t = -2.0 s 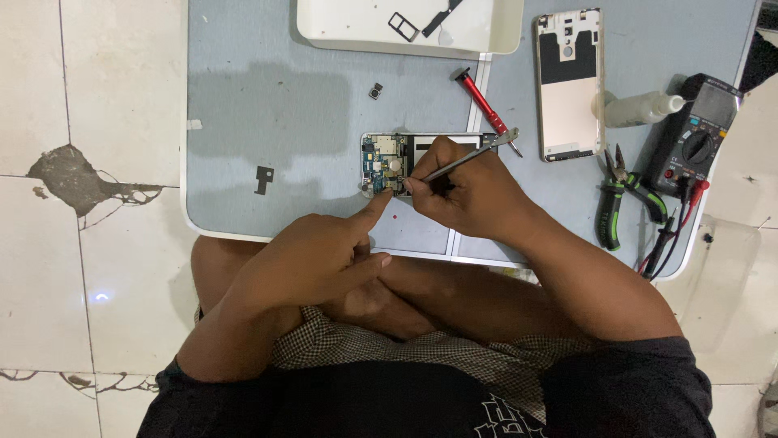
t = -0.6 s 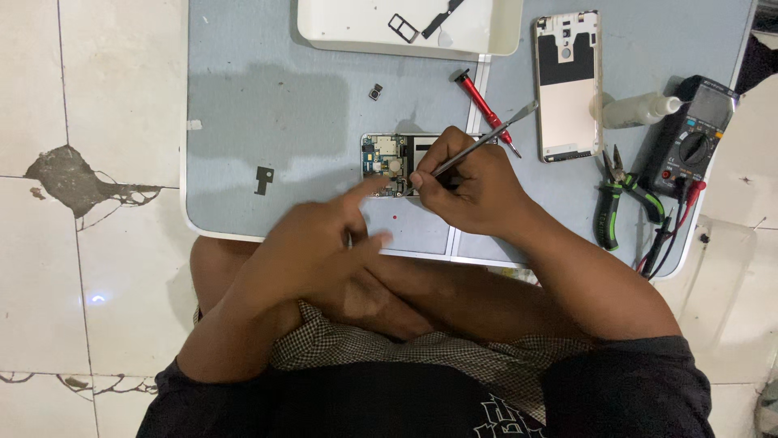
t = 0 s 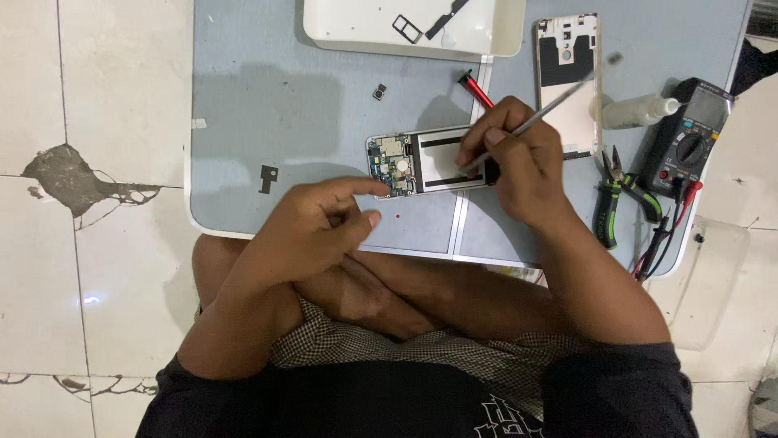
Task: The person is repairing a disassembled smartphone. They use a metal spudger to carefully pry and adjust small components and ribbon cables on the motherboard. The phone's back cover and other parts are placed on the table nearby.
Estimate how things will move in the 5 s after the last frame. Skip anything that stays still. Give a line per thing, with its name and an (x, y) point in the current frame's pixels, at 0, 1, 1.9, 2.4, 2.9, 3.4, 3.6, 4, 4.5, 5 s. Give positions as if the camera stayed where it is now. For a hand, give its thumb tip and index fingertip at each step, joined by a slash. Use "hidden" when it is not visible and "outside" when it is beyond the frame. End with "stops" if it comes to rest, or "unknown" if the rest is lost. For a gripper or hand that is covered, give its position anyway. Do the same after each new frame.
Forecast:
metal spudger: (530, 122) (445, 211) (443, 213) (443, 202) (444, 206) (446, 204) (440, 210) stops
left hand: (370, 217)/(389, 189) (375, 243)/(392, 196) stops
right hand: (489, 126)/(473, 142) (435, 213)/(408, 194) (433, 212)/(407, 191) (437, 213)/(411, 194) (434, 211)/(410, 193) stops

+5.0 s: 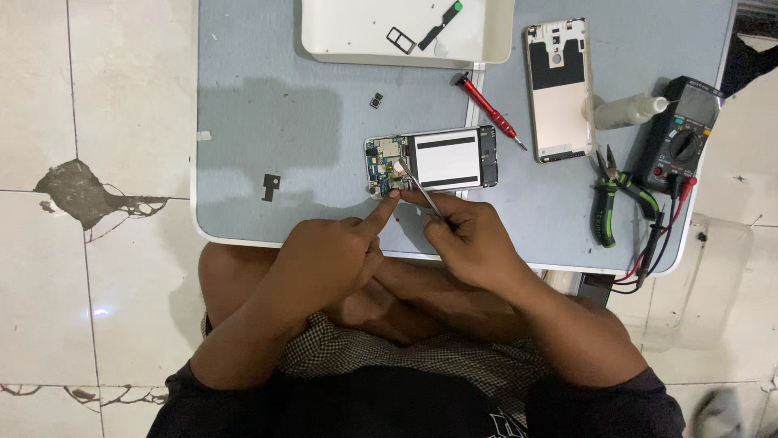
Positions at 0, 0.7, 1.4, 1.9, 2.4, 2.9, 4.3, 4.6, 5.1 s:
left hand: (374, 243)/(395, 193) (377, 242)/(392, 192) (384, 237)/(391, 199) (389, 240)/(390, 205) (382, 240)/(391, 194) (382, 249)/(388, 198) (395, 190)/(368, 148) (392, 186)/(373, 147) (389, 189)/(368, 150)

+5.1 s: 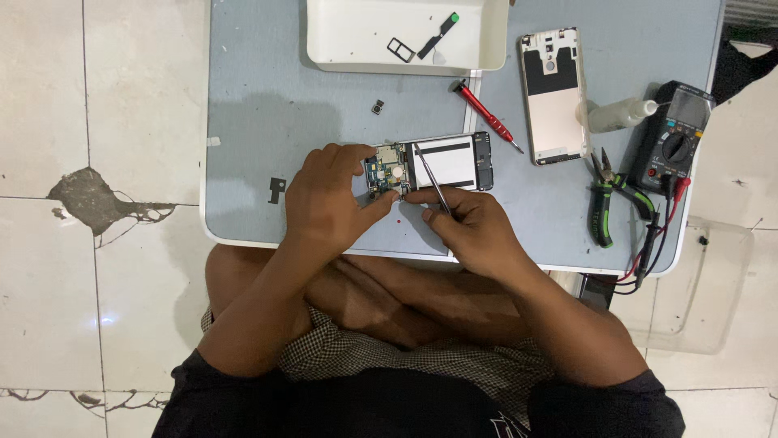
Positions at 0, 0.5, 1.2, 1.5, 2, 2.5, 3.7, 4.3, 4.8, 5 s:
metal spudger: (441, 198) (441, 198) (513, 124) (475, 117) (471, 137) (478, 124) (532, 98) (457, 132) (500, 153) (485, 156)
left hand: (390, 190)/(370, 153) (389, 184)/(371, 144) (372, 170)/(374, 165) (378, 182)/(386, 179) (377, 188)/(383, 180) (380, 193)/(384, 188) (362, 178)/(361, 172) (387, 211)/(366, 136) (396, 224)/(376, 147) (396, 224)/(380, 146)
right hand: (429, 214)/(412, 199) (428, 212)/(410, 196) (492, 136)/(449, 147) (450, 124)/(446, 137) (435, 157)/(431, 156) (442, 140)/(439, 144) (492, 94)/(485, 96) (433, 166)/(428, 122) (445, 153)/(440, 143) (434, 160)/(431, 156)

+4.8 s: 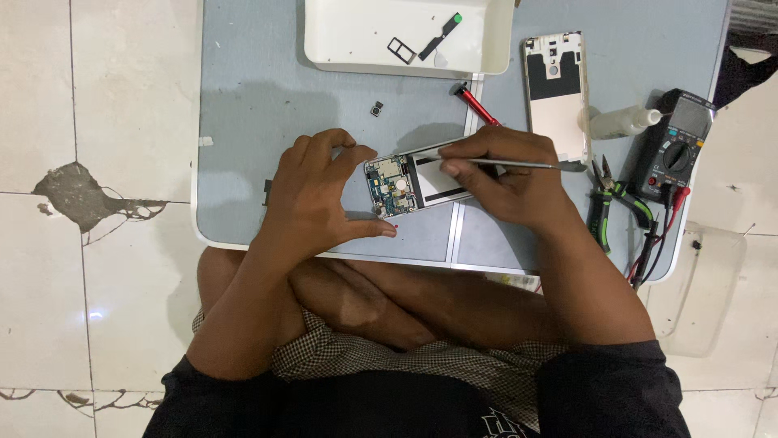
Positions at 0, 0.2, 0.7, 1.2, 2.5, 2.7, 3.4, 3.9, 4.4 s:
metal spudger: (501, 163) (485, 165) (470, 175) (480, 164) (470, 172) (472, 171) (480, 147) stops
left hand: (393, 230)/(374, 152) (393, 231)/(378, 152) (400, 224)/(387, 150) (394, 216)/(386, 150) (395, 211)/(398, 158) stops
right hand: (445, 162)/(440, 151) (434, 168)/(430, 163) (425, 173)/(421, 170) (435, 160)/(438, 163) (428, 156)/(439, 177) (429, 156)/(442, 181) (432, 154)/(442, 156) stops

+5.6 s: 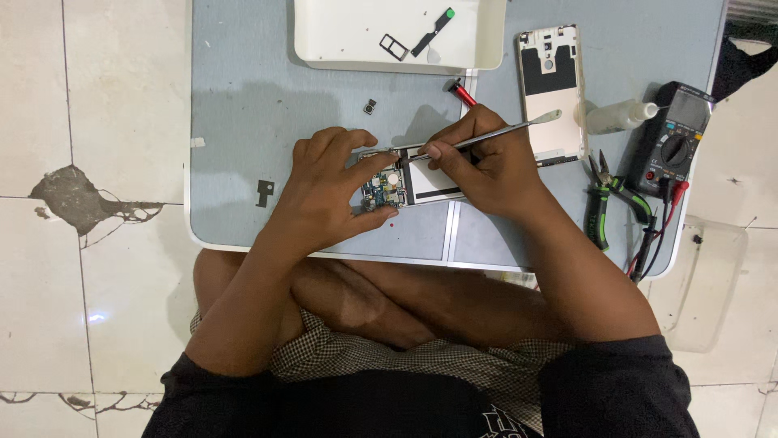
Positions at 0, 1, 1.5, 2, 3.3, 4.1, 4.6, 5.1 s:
opened smartphone with exposed motherboard: (422, 174) (422, 174) (422, 174) (422, 174) (413, 197) stops
metal spudger: (480, 137) (474, 140) (472, 142) (476, 142) (492, 126) (471, 123) (468, 120) (466, 117)
left hand: (393, 207)/(397, 156) (393, 208)/(397, 155) (393, 207)/(396, 156) (393, 207)/(397, 156) (373, 218)/(391, 167) (404, 268)/(397, 200) (414, 259)/(399, 183) (419, 260)/(396, 181)
right hand: (433, 142)/(438, 146) (427, 143)/(434, 147) (426, 145)/(434, 149) (429, 145)/(436, 149) (451, 135)/(452, 132) (427, 143)/(428, 142) stops

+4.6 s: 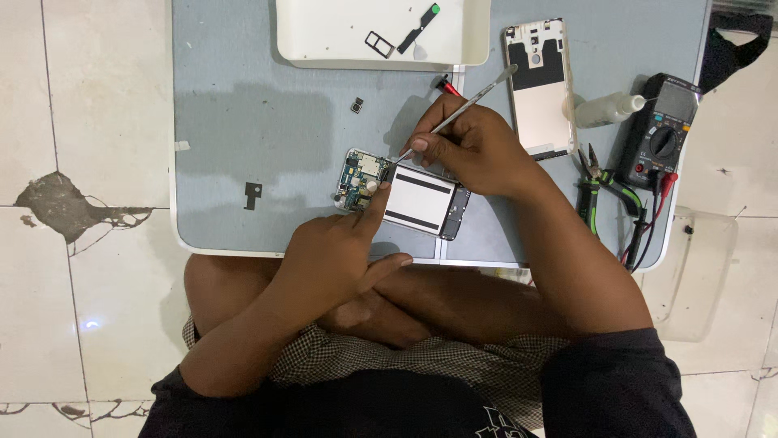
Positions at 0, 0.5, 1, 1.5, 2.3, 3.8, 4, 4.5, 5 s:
metal spudger: (455, 116) (453, 113) (451, 111) (456, 106) (450, 217) (437, 222) (435, 219) (556, 187) (507, 178)
left hand: (405, 257)/(388, 181) (410, 258)/(385, 179) (406, 240)/(385, 177) (399, 235)/(390, 180) (366, 214)/(344, 170) (363, 175)/(364, 182) (363, 176)/(362, 180) (371, 183)/(361, 178) (413, 202)/(393, 155)
right hand: (412, 138)/(413, 137) (415, 138)/(415, 136) (412, 134)/(414, 134) (421, 126)/(424, 129) (419, 241)/(435, 173) (417, 231)/(430, 200) (416, 226)/(430, 200) (566, 170)/(498, 164) (467, 174)/(464, 168)

